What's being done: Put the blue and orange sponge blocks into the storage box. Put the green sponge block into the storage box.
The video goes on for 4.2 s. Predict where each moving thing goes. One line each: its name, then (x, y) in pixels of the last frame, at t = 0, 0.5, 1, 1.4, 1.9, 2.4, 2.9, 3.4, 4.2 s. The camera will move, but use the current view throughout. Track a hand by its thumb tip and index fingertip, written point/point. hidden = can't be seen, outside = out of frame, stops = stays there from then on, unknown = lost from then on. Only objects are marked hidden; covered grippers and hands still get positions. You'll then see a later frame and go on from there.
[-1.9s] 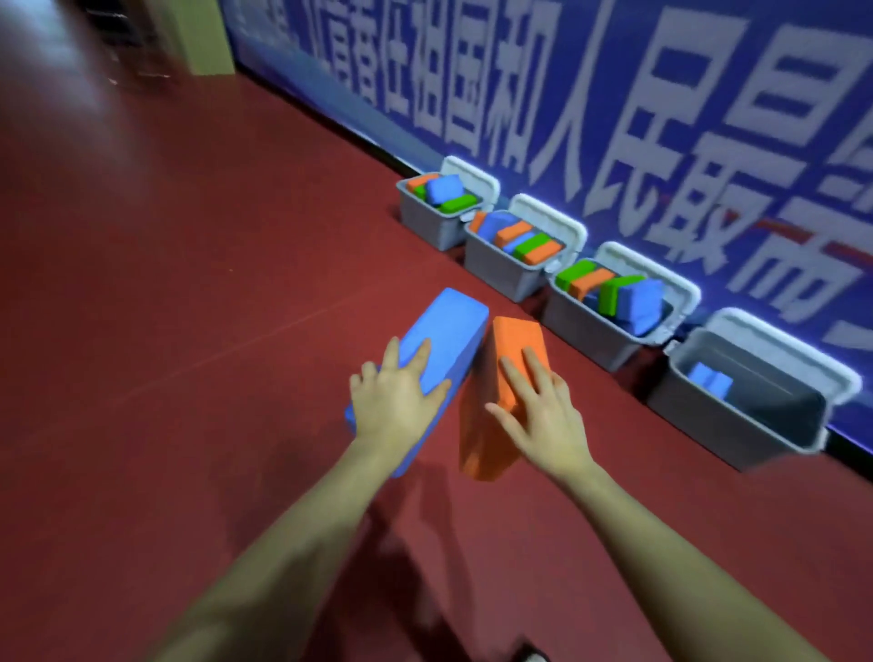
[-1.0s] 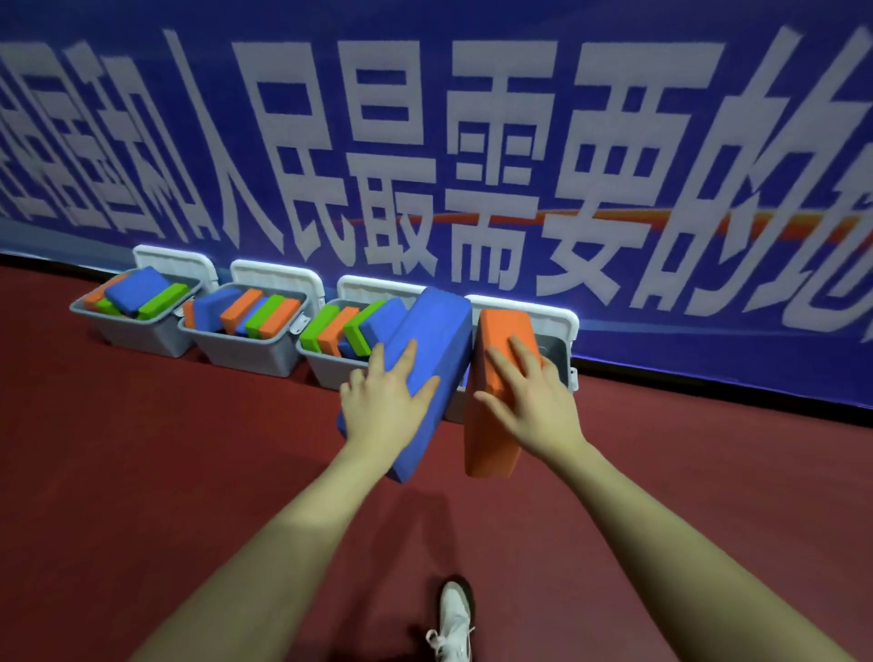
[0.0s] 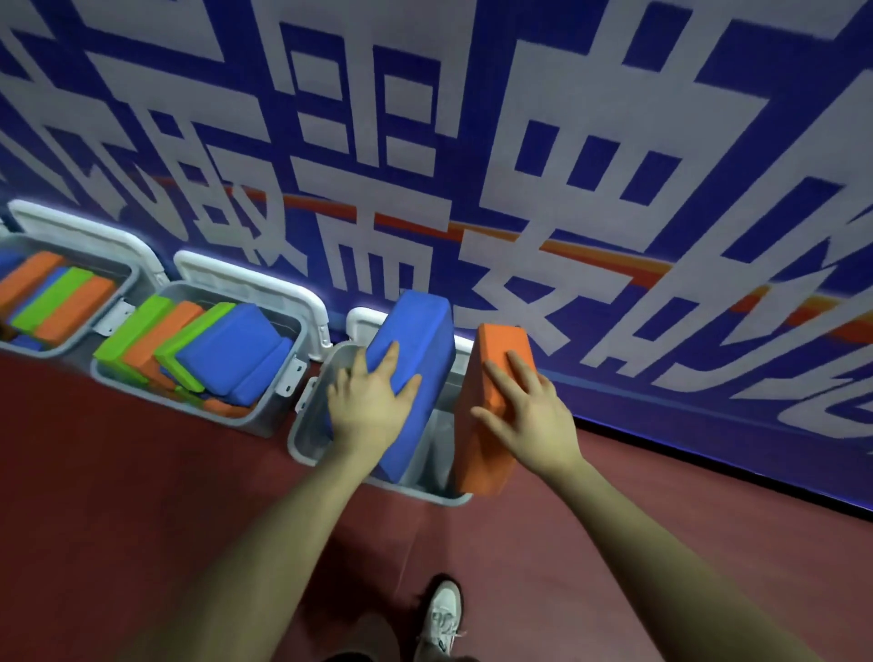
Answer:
blue sponge block: (404, 379) (404, 418) (420, 429) (414, 444) (414, 444) hidden hidden hidden hidden
orange sponge block: (492, 408) (459, 418) (448, 419) (448, 443) (448, 443) hidden hidden hidden hidden
left hand: (414, 374)/(390, 340) (414, 393)/(395, 370) (406, 392)/(399, 373) (364, 343)/(359, 321) (244, 360)/(213, 328) outside unknown
right hand: (471, 407)/(488, 357) (443, 410)/(452, 383) (429, 405)/(435, 384) (405, 355)/(407, 332) (300, 346)/(289, 308) outside unknown

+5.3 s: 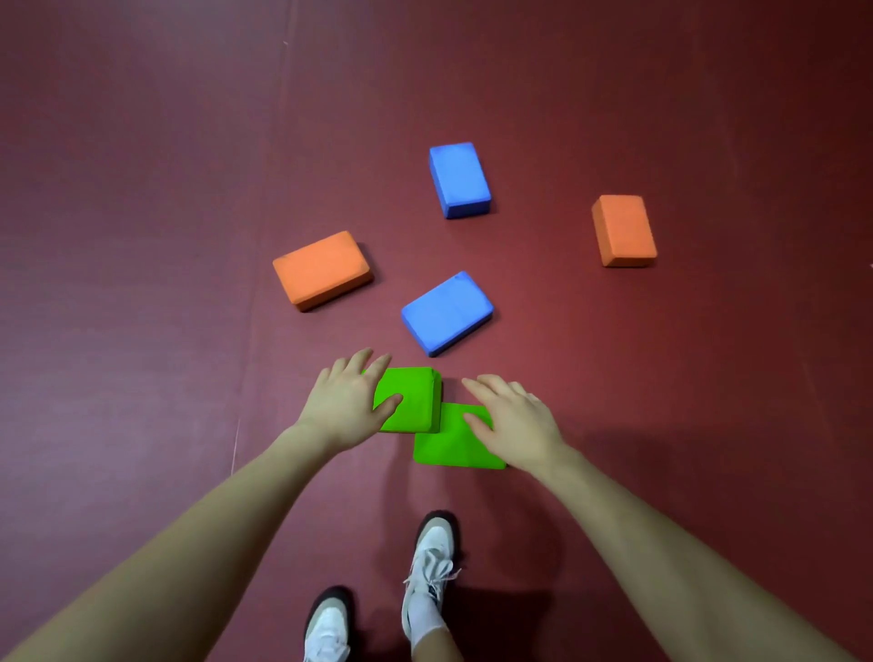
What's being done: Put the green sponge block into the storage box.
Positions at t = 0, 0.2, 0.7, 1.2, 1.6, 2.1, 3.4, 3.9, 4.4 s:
green sponge block: (400, 399) (400, 399) (390, 393) (391, 381) (399, 397) (383, 399) (397, 377) (453, 368) outside
green sponge block: (460, 437) (460, 437) (460, 437) (460, 437) (461, 437) (463, 408) (465, 384) (554, 413) outside
left hand: (400, 391)/(388, 346) (394, 407)/(386, 366) (393, 427)/(390, 381) (396, 405)/(404, 373) (409, 411)/(403, 385) (397, 407)/(385, 378) (412, 382)/(398, 354) (489, 375)/(470, 318) outside
right hand: (465, 412)/(462, 374) (436, 417)/(438, 383) (404, 420)/(412, 393) (410, 386)/(420, 366) (429, 440)/(442, 409) (421, 418)/(439, 392) (447, 398)/(456, 364) (530, 420)/(561, 363) outside

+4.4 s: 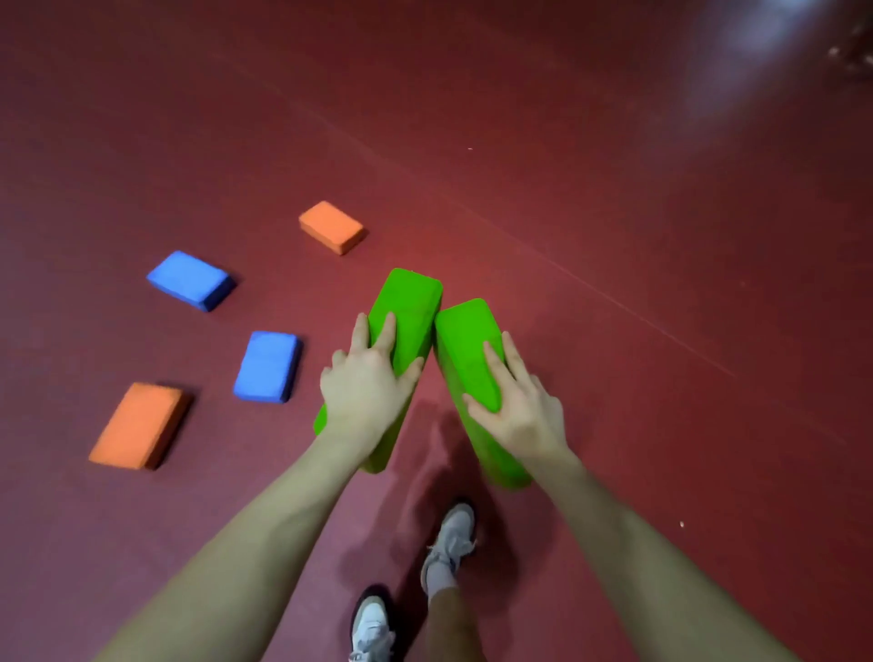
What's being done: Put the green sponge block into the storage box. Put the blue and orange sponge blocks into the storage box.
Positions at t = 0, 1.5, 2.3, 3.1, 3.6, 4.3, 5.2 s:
green sponge block: (386, 363) outside outside outside outside outside hidden
green sponge block: (482, 389) outside outside outside outside outside hidden

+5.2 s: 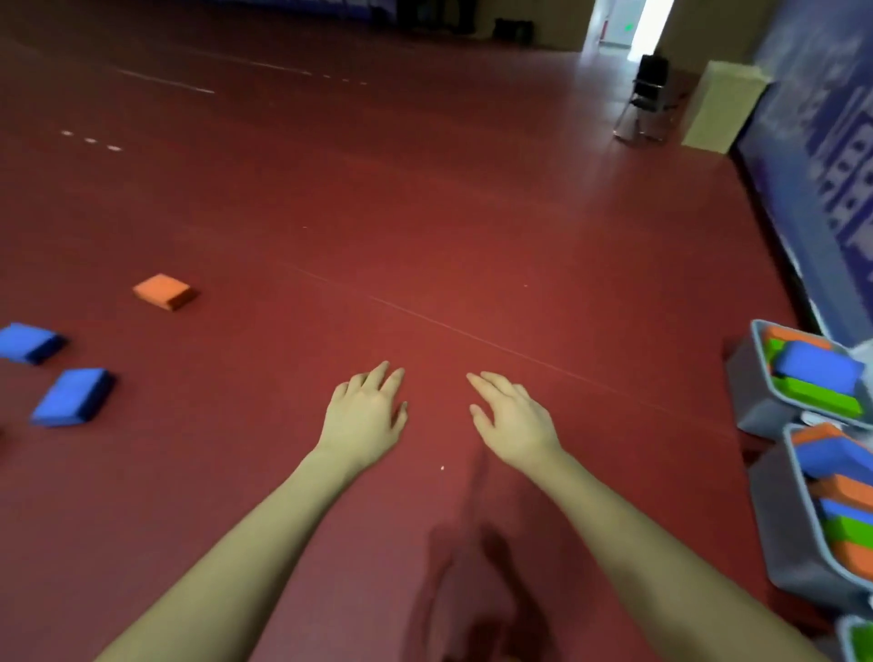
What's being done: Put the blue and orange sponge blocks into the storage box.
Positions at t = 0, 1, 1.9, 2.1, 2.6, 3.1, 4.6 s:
blue sponge block: (72, 396) (72, 396) (72, 396) (72, 396) (72, 396) (67, 398) (81, 307)
left hand: (404, 401)/(399, 364) (153, 257)/(137, 247) outside outside (5, 311)/outside (88, 386)/(59, 385) (82, 301)/(68, 299)
right hand: (473, 402)/(468, 366) (197, 244)/(184, 231) (18, 215)/(6, 208) (15, 220)/(2, 216) (44, 302)/(35, 300) (97, 380)/(75, 374) (93, 297)/(87, 290)

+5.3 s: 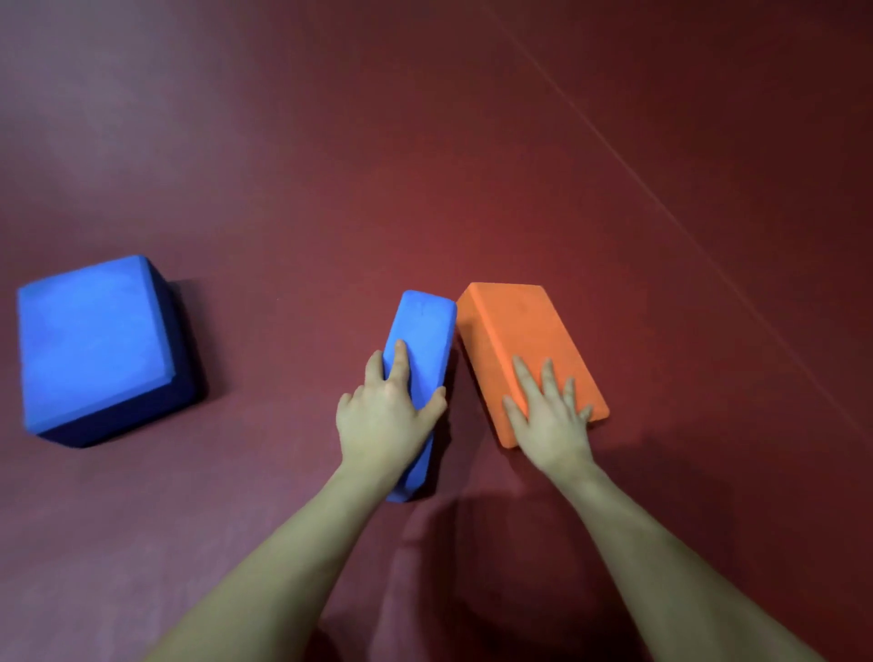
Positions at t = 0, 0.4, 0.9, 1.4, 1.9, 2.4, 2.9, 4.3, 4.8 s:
blue sponge block: (415, 389) (419, 407) (416, 418) (367, 398) hidden hidden hidden hidden hidden
orange sponge block: (529, 359) (507, 374) (511, 377) (479, 368) hidden hidden hidden hidden hidden
left hand: (437, 384)/(395, 336) (445, 400)/(401, 351) (443, 425)/(411, 361) (402, 411)/(366, 335) unknown
right hand: (504, 400)/(517, 356) (527, 415)/(527, 372) (484, 456)/(503, 380) (471, 453)/(487, 373) unknown

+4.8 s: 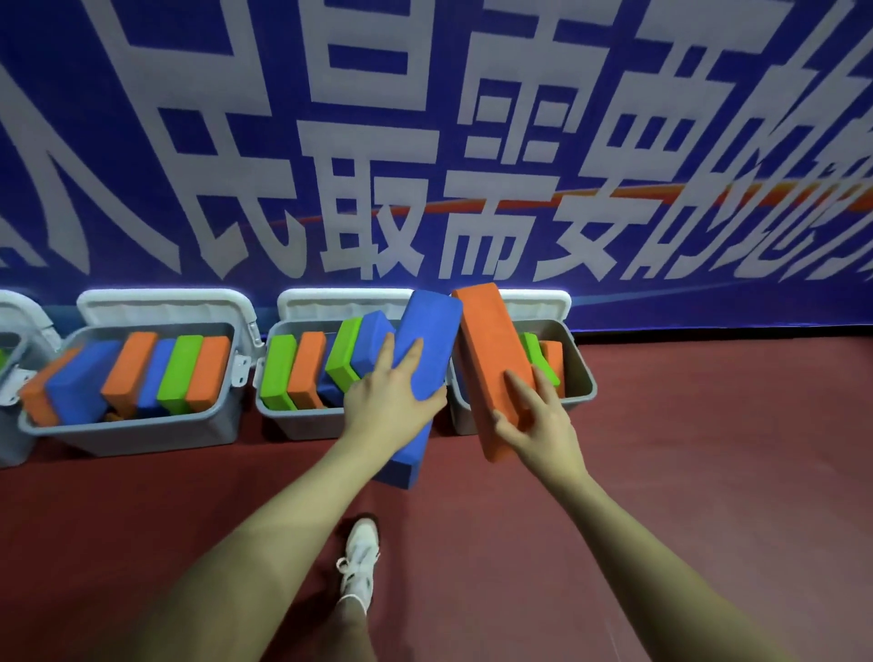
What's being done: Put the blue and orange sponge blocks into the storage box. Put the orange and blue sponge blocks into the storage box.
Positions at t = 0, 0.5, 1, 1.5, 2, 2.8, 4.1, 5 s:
blue sponge block: (415, 385) (437, 267) (480, 306) (481, 348) (477, 341) (477, 341) hidden hidden
orange sponge block: (494, 369) (498, 275) (520, 300) (498, 333) (498, 322) hidden hidden hidden
left hand: (443, 381)/(418, 330) (455, 266)/(443, 241) (492, 304)/(472, 291) (488, 342)/(473, 335) (463, 306)/(447, 303) outside unknown
right hand: (492, 412)/(506, 369) (496, 297)/(508, 280) (521, 314)/(524, 301) (504, 347)/(502, 336) (490, 318)/(481, 308) (395, 571)/(343, 566) unknown

